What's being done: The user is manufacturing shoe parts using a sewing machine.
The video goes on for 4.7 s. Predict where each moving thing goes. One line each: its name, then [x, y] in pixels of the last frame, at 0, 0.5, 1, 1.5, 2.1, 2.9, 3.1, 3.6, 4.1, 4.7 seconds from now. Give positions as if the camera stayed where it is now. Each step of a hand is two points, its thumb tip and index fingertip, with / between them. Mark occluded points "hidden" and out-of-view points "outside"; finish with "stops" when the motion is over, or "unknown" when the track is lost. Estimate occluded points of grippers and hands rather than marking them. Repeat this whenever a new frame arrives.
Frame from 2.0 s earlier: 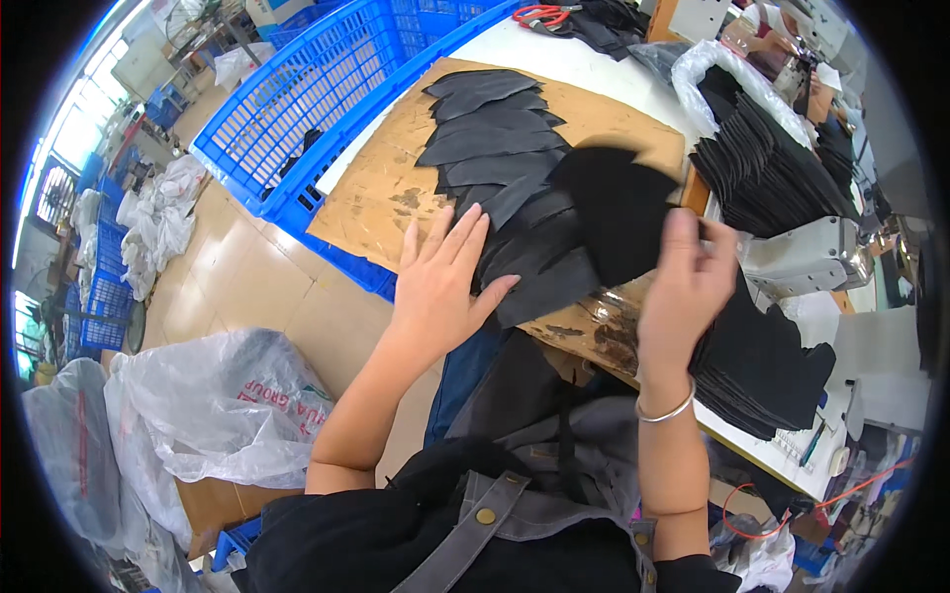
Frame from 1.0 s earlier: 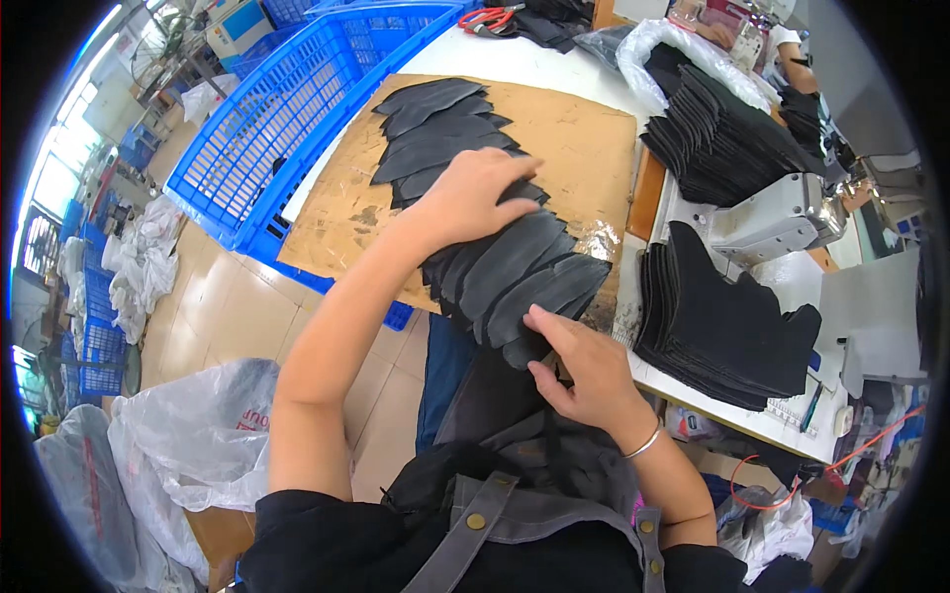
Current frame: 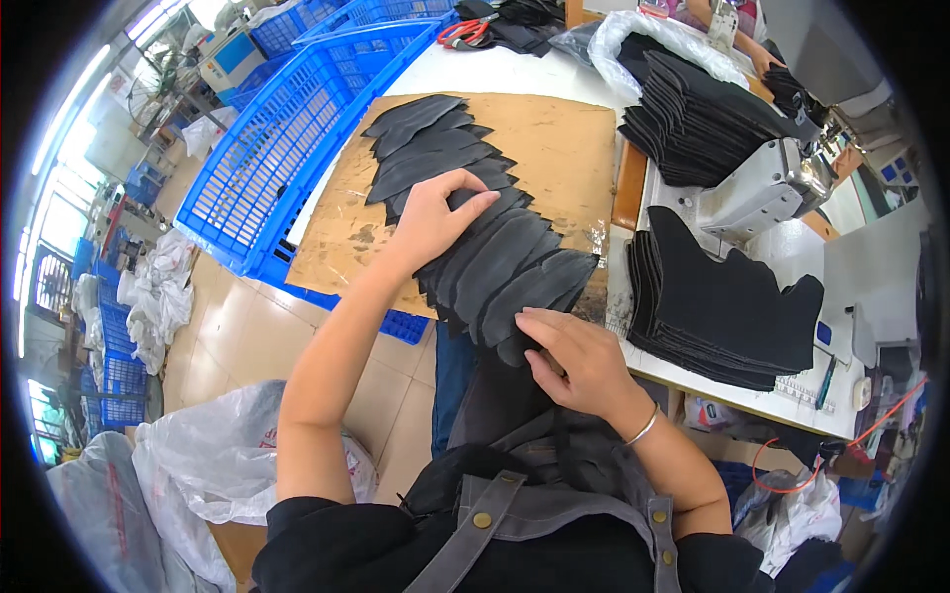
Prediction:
small black oblong shoe piece: [468, 200] [324, 208] [621, 426] [672, 428] [751, 327] [750, 332] [750, 332] [739, 328] [726, 323] [743, 330]
left hand: [493, 202]/[485, 191] [267, 189]/[307, 193] [662, 390]/[664, 380] [716, 427]/[693, 419] [745, 330]/[717, 319] [731, 343]/[694, 290] [732, 345]/[695, 291] [724, 333]/[700, 293] [705, 319]/[676, 299] [700, 366]/[728, 304]
right hand: [534, 354]/[525, 321] [537, 347]/[533, 289] [613, 450]/[566, 393] [646, 399]/[596, 410] [762, 335]/[763, 329] [750, 357]/[765, 342] [750, 358]/[766, 343] [740, 356]/[769, 333] [744, 357]/[767, 323] [742, 354]/[765, 324]

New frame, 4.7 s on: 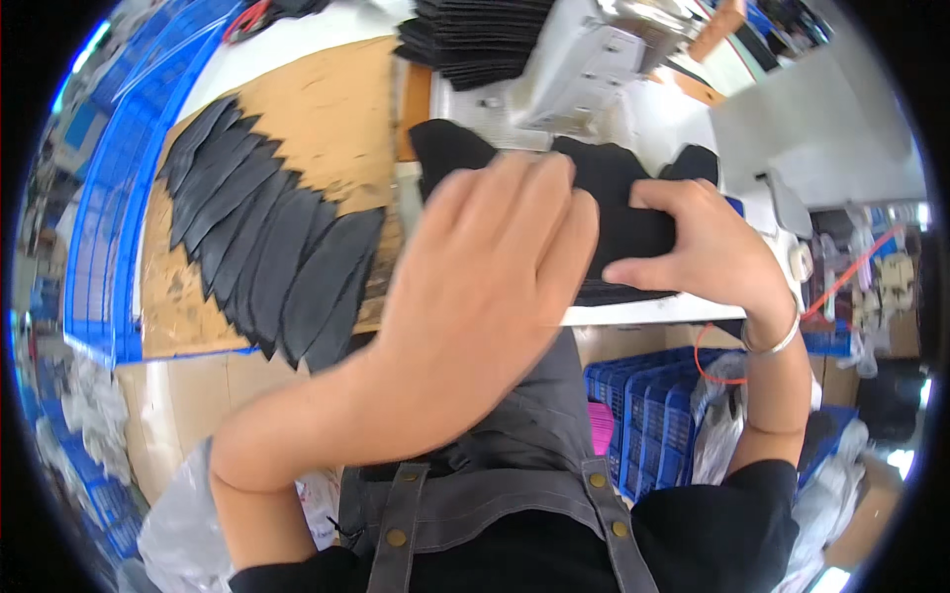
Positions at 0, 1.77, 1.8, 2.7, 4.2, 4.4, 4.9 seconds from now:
small black oblong shoe piece: [332, 282] [332, 282] [332, 282] [332, 282] [348, 263] [349, 253] [479, 84]
small black oblong shoe piece: [612, 237] [616, 237] [616, 236] [646, 229] hidden hidden hidden
large black shoe upper panel: [601, 178] [601, 178] [601, 178] [625, 194] hidden hidden hidden
left hand: [554, 305]/[568, 215] [593, 309]/[671, 259] [587, 306]/[667, 260] [548, 239]/[579, 176] [298, 349]/[312, 341] [304, 345]/[316, 337] [306, 350]/[317, 352]
right hand: [616, 271]/[644, 221] [690, 247]/[684, 219] [689, 249]/[683, 221] [726, 268]/[726, 231] [316, 364]/[306, 343] [313, 325]/[309, 317] [519, 54]/[512, 51]

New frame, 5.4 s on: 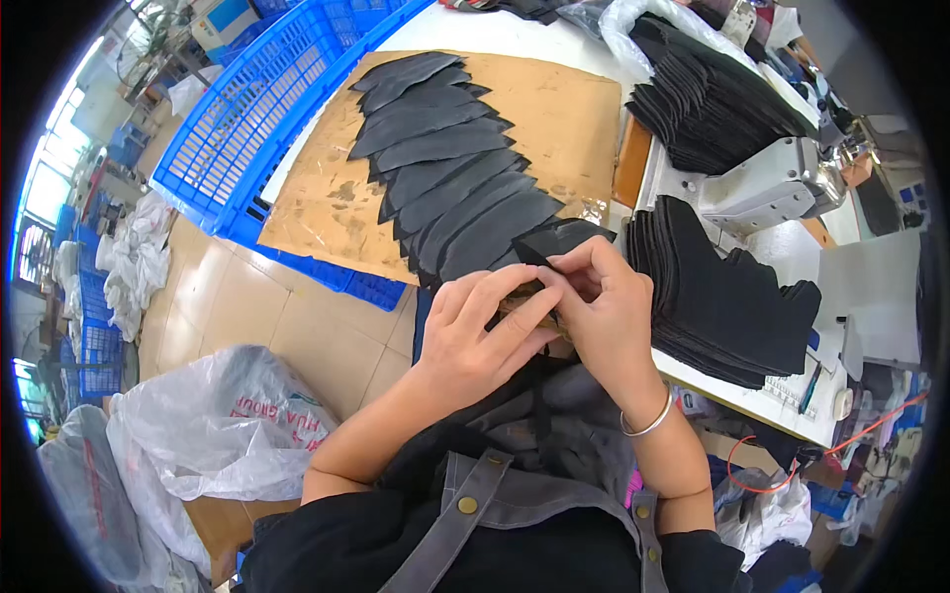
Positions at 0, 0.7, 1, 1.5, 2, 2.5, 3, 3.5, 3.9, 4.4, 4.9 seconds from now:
small black oblong shoe piece: [561, 240] [537, 264] [644, 206] [752, 294] [738, 319] [744, 332] [739, 335] [734, 328] [735, 329] [732, 329] [741, 335]
left hand: [533, 327]/[546, 287] [553, 310]/[534, 289] [499, 297]/[495, 292] [559, 270]/[556, 193] [744, 324]/[716, 303] [733, 342]/[715, 297] [726, 342]/[712, 300] [724, 332]/[708, 291] [718, 326]/[693, 298] [712, 337]/[730, 301] [694, 374]/[739, 353]
right hand: [544, 271]/[562, 269] [550, 255]/[567, 253] [707, 180]/[717, 187] [792, 298]/[818, 247] [771, 346]/[781, 314] [762, 355]/[771, 339] [757, 354]/[772, 338] [742, 358]/[770, 317] [743, 358]/[774, 313] [742, 357]/[772, 315] [779, 344]/[785, 333]

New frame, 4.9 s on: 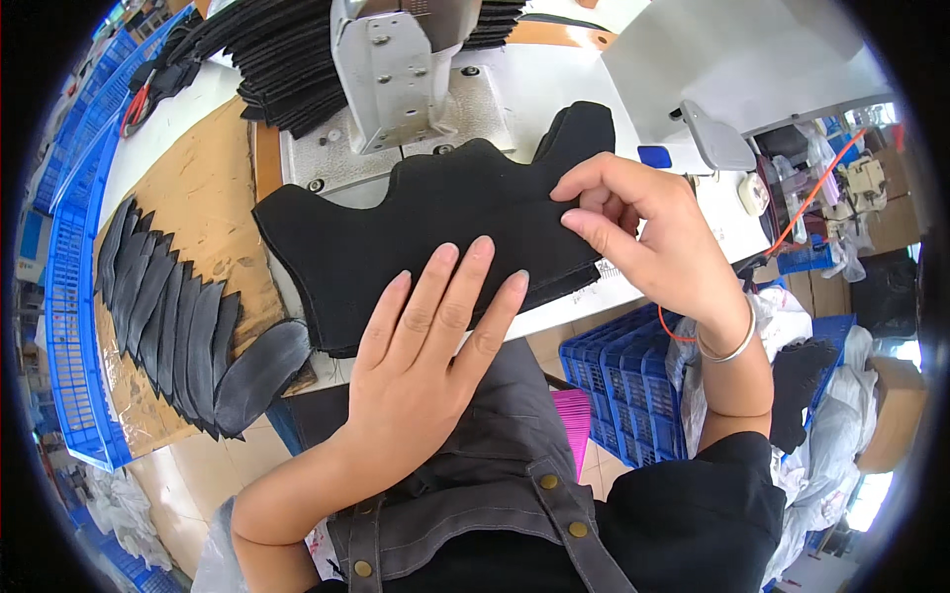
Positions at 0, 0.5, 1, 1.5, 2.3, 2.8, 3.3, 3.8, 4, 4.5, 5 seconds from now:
small black oblong shoe piece: [512, 245] [518, 243] [512, 245] [464, 259] [61, 162] hidden hidden hidden hidden hidden hidden
small black oblong shoe piece: [263, 374] [263, 374] [263, 374] [263, 374] [263, 374] [263, 374] [263, 374] [255, 370] [252, 367] [541, 112] [441, 249]
large black shoe upper panel: [453, 215] [453, 215] [453, 215] [449, 230] [73, 147] outside hidden hidden hidden hidden hidden
left hand: [468, 341]/[508, 280] [456, 337]/[506, 283] [470, 335]/[512, 280] [416, 339]/[382, 256] unknown
right hand: [571, 223]/[571, 203] [577, 235]/[572, 210] [581, 233]/[563, 208] [567, 269]/[537, 199] [577, 274]/[558, 221] [528, 308]/[501, 279] [338, 438]/[312, 436] [270, 435]/[254, 413] [265, 408]/[261, 396] [633, 96]/[623, 92] [507, 251]/[584, 105]

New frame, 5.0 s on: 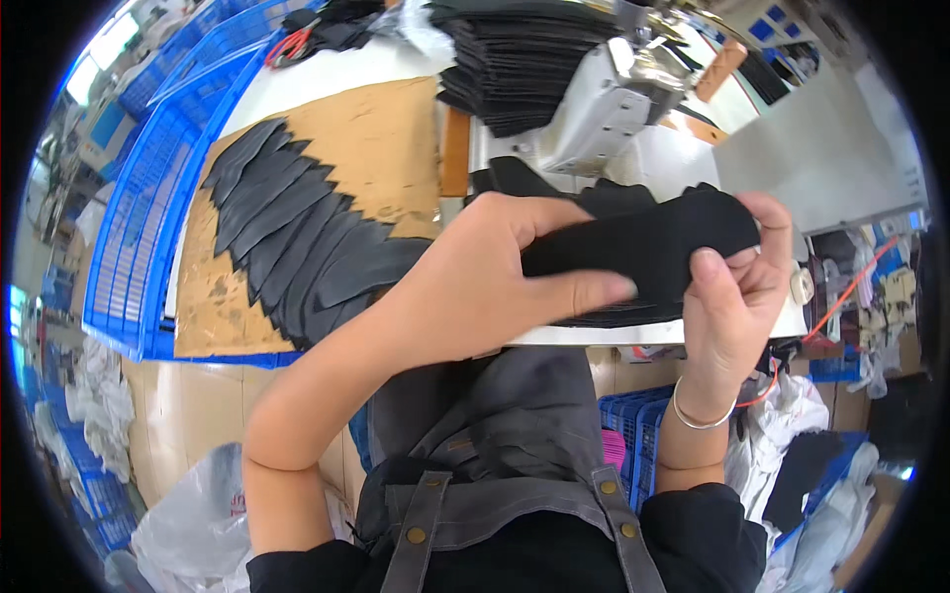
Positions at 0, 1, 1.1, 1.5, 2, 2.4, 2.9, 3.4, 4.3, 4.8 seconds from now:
small black oblong shoe piece: [638, 249] [634, 256] [636, 256] [637, 256] [626, 248] [620, 254] [649, 249] [640, 257] [628, 262] [649, 243]
large black shoe upper panel: [601, 200] [601, 200] [601, 200] [601, 200] [601, 200] [601, 200] [601, 200] [601, 200] [601, 200] [642, 223]
left hand: [621, 295]/[602, 235] [607, 277]/[567, 256] [608, 277]/[568, 258] [610, 278]/[574, 254] [585, 261]/[547, 247] [588, 263]/[549, 249] [614, 341]/[642, 257] [613, 347]/[650, 280] [593, 341]/[625, 250] [616, 279]/[632, 207]
right hand: [692, 254]/[735, 193] [658, 278]/[657, 231] [658, 278]/[657, 231] [651, 286]/[653, 227] [644, 294]/[644, 223] [644, 286]/[650, 219] [653, 275]/[653, 218] [677, 258]/[675, 230] [639, 306]/[646, 232] [711, 267]/[698, 213]

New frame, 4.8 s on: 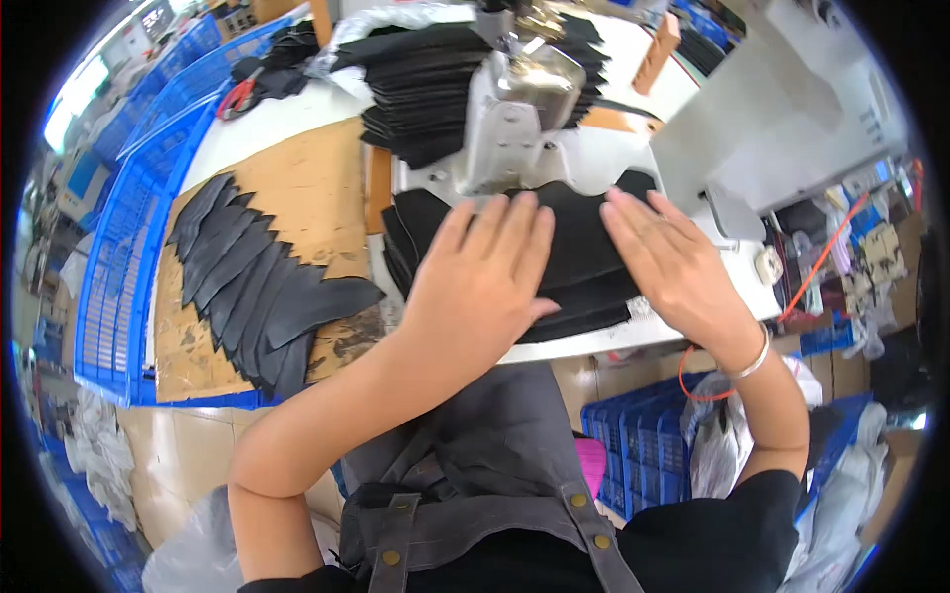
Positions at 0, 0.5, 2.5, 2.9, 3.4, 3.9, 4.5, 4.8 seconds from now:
small black oblong shoe piece: [567, 249] [275, 28] hidden hidden hidden hidden hidden hidden
small black oblong shoe piece: [321, 304] [321, 304] [548, 273] [545, 275] [543, 278] [533, 278] [564, 269] [561, 278]
large black shoe upper panel: [557, 230] [293, 12] hidden hidden hidden hidden hidden hidden
left hand: [532, 292]/[535, 218] [205, 100]/[224, 48] [522, 295]/[484, 279] [519, 297]/[481, 276] [524, 294]/[480, 271] [499, 294]/[457, 280] [550, 372]/[558, 275] [527, 371]/[549, 278]
right hand: [640, 263]/[615, 210] [590, 310]/[578, 243] [565, 293]/[575, 266] [566, 295]/[574, 262] [559, 300]/[571, 262] [560, 306]/[578, 262] [572, 291]/[587, 261] [606, 267]/[622, 272]

